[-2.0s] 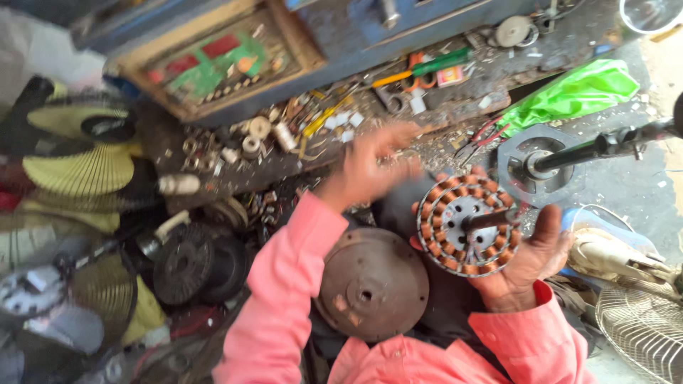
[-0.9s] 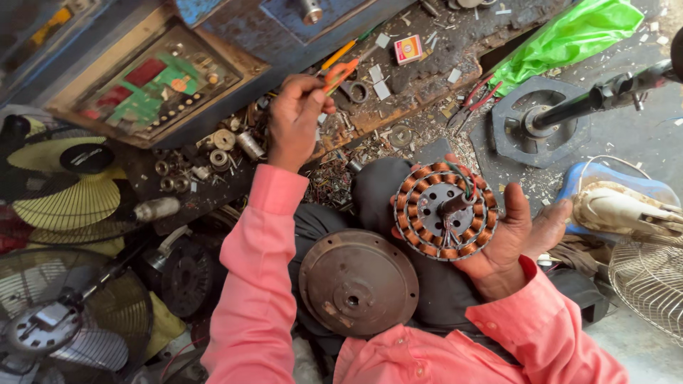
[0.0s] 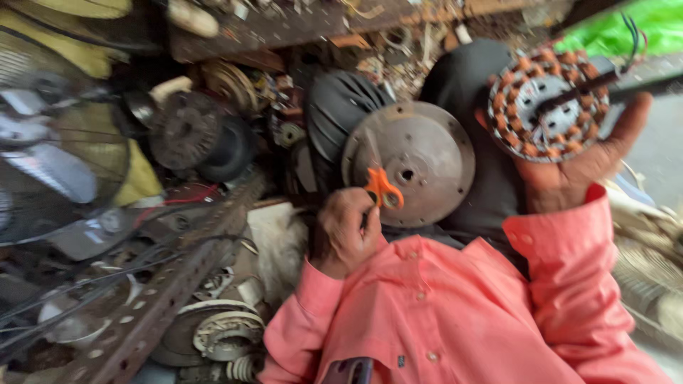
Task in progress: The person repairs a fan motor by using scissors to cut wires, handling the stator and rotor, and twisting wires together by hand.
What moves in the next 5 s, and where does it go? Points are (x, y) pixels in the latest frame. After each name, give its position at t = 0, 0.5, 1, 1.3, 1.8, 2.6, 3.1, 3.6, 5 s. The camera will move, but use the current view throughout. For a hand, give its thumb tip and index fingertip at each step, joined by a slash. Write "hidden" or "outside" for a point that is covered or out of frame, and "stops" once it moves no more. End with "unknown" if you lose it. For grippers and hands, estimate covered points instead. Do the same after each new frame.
copper-wound fan stator: (547, 105) (578, 100) (587, 104) (569, 106) (576, 119) outside (677, 42) (680, 56) (652, 69)
orange-handled scissors: (379, 181) (343, 153) (324, 149) (319, 161) (293, 158) (441, 57) (644, 62) (631, 69) (636, 65)
left hand: (381, 206)/(369, 194) (333, 167)/(334, 157) (317, 160)/(313, 148) (311, 173)/(301, 131) (295, 154)/(294, 143) (435, 77)/(451, 56) (584, 80)/(572, 68) (566, 85)/(567, 74) (582, 81)/(576, 65)
right hand: (650, 105)/(576, 72) outside/(611, 66) (682, 117)/(614, 74) (678, 107)/(601, 73) outside/(610, 72) outside outside outside outside

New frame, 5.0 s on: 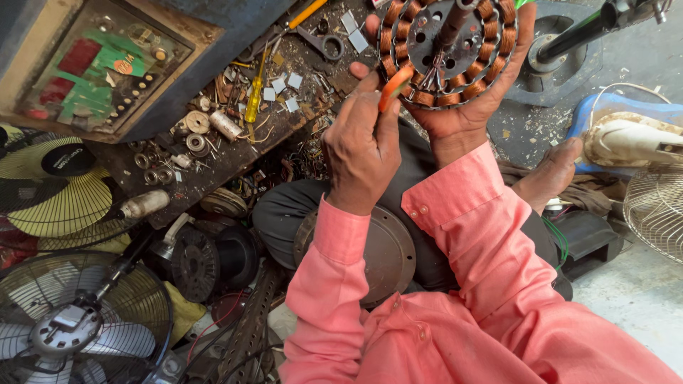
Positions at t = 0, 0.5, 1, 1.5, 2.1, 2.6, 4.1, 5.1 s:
copper-wound fan stator: (448, 45) (450, 41) (447, 45) (453, 48) (450, 49) (454, 34) (412, 26) (284, 97)
orange-handled scissors: (397, 86) (403, 93) (386, 79) (411, 103) (416, 110) (421, 106) (387, 82) (257, 84)
left hand: (394, 101)/(384, 90) (395, 101)/(386, 95) (392, 89)/(382, 71) (409, 116)/(405, 110) (411, 116)/(405, 109) (420, 111)/(407, 91) (396, 101)/(385, 85) (284, 85)/(277, 92)
right hand: (535, 13)/outside (543, 2)/outside (542, 11)/outside (549, 24)/(447, 4) (540, 24)/outside (552, 1)/outside outside (360, 41)/(345, 51)

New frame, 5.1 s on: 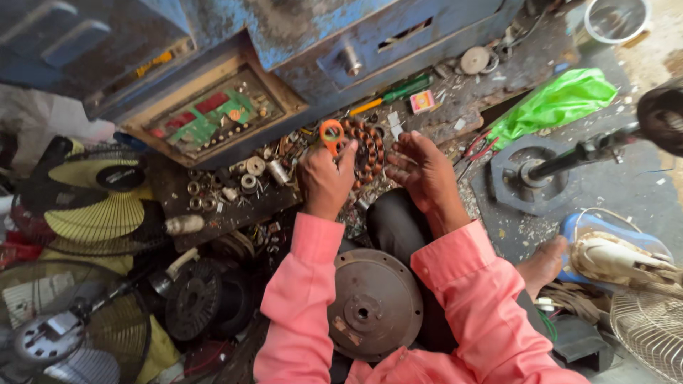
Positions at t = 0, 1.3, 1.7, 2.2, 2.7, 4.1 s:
copper-wound fan stator: (355, 151) (367, 132) stops
orange-handled scissors: (332, 137) (321, 137) (303, 140) stops
round brown metal rotor housing: (366, 304) (366, 304) (366, 304) (382, 298) (326, 249) outside
left hand: (353, 144)/(345, 147) (311, 156)/(302, 136) (344, 242)/(345, 233) (374, 229)/(377, 225) (285, 199)/(299, 193) (273, 121)/(234, 98)
right hand: (416, 135)/(398, 138) (443, 136)/(437, 128) (494, 125)/(490, 113) (444, 245)/(445, 217) (398, 215)/(388, 213) (456, 74)/(450, 50)

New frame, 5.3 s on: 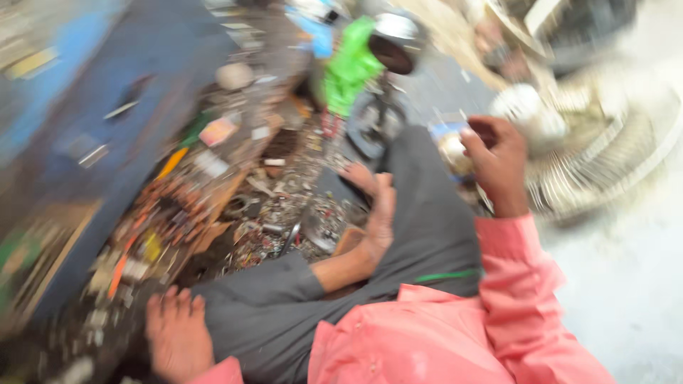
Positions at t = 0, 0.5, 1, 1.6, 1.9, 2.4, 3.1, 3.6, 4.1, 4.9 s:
green wire with white socket: (446, 277) (446, 277) (446, 277) outside outside outside (408, 362) (401, 275) outside hidden
left hand: (166, 327)/(167, 291) (211, 288)/(209, 269) (355, 315)/(350, 301) outside/(474, 359) (228, 244)/(284, 218) outside (336, 309)/(310, 312) (261, 279)/(262, 264) (257, 247)/(258, 240) (325, 269)/(323, 268)
right hand: (467, 134)/(471, 122) (512, 161)/(517, 151) (465, 266)/(470, 268) (647, 192)/(638, 163) outside outside (359, 324)/(358, 286) (407, 210)/(378, 197) outside outside

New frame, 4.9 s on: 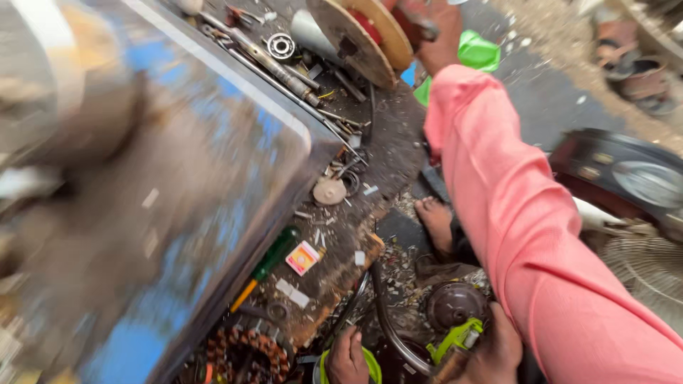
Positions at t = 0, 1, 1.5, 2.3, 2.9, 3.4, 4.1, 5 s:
thin black wire: hidden hidden hidden (286, 375) (219, 361) (246, 357) (245, 357) (238, 358)
left hand: (353, 332)/(351, 327) (373, 377)/(372, 369) (370, 353)/(367, 347) outside/(295, 381) outside (233, 383)/outside stops

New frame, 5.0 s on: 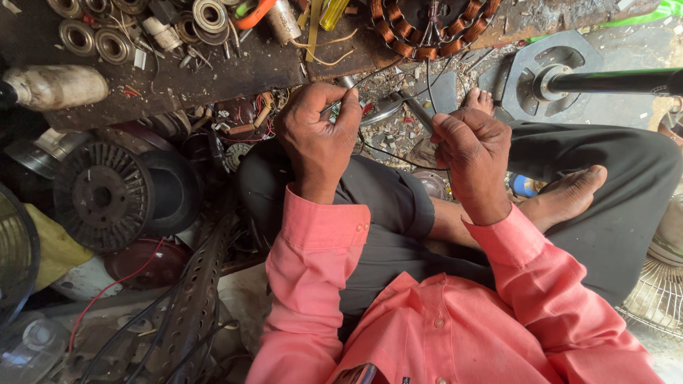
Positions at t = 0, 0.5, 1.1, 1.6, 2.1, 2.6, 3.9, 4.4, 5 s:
thin black wire: (379, 73) (358, 56) (413, 104) (424, 77) (410, 60) (410, 59) (416, 63) (415, 66) (411, 66)
left hand: (354, 90)/(344, 98) (347, 80)/(344, 72) (403, 75)/(396, 67) (408, 76)/(397, 77) (392, 66)/(380, 77) (392, 66)/(378, 77) (403, 69)/(390, 82) (398, 73)/(385, 85) (395, 72)/(383, 84)
right hand: (444, 118)/(438, 138) (448, 118)/(438, 126) (439, 115)/(429, 109) (443, 111)/(430, 115) (446, 100)/(426, 115) (449, 99)/(432, 119) (455, 89)/(454, 95) stops

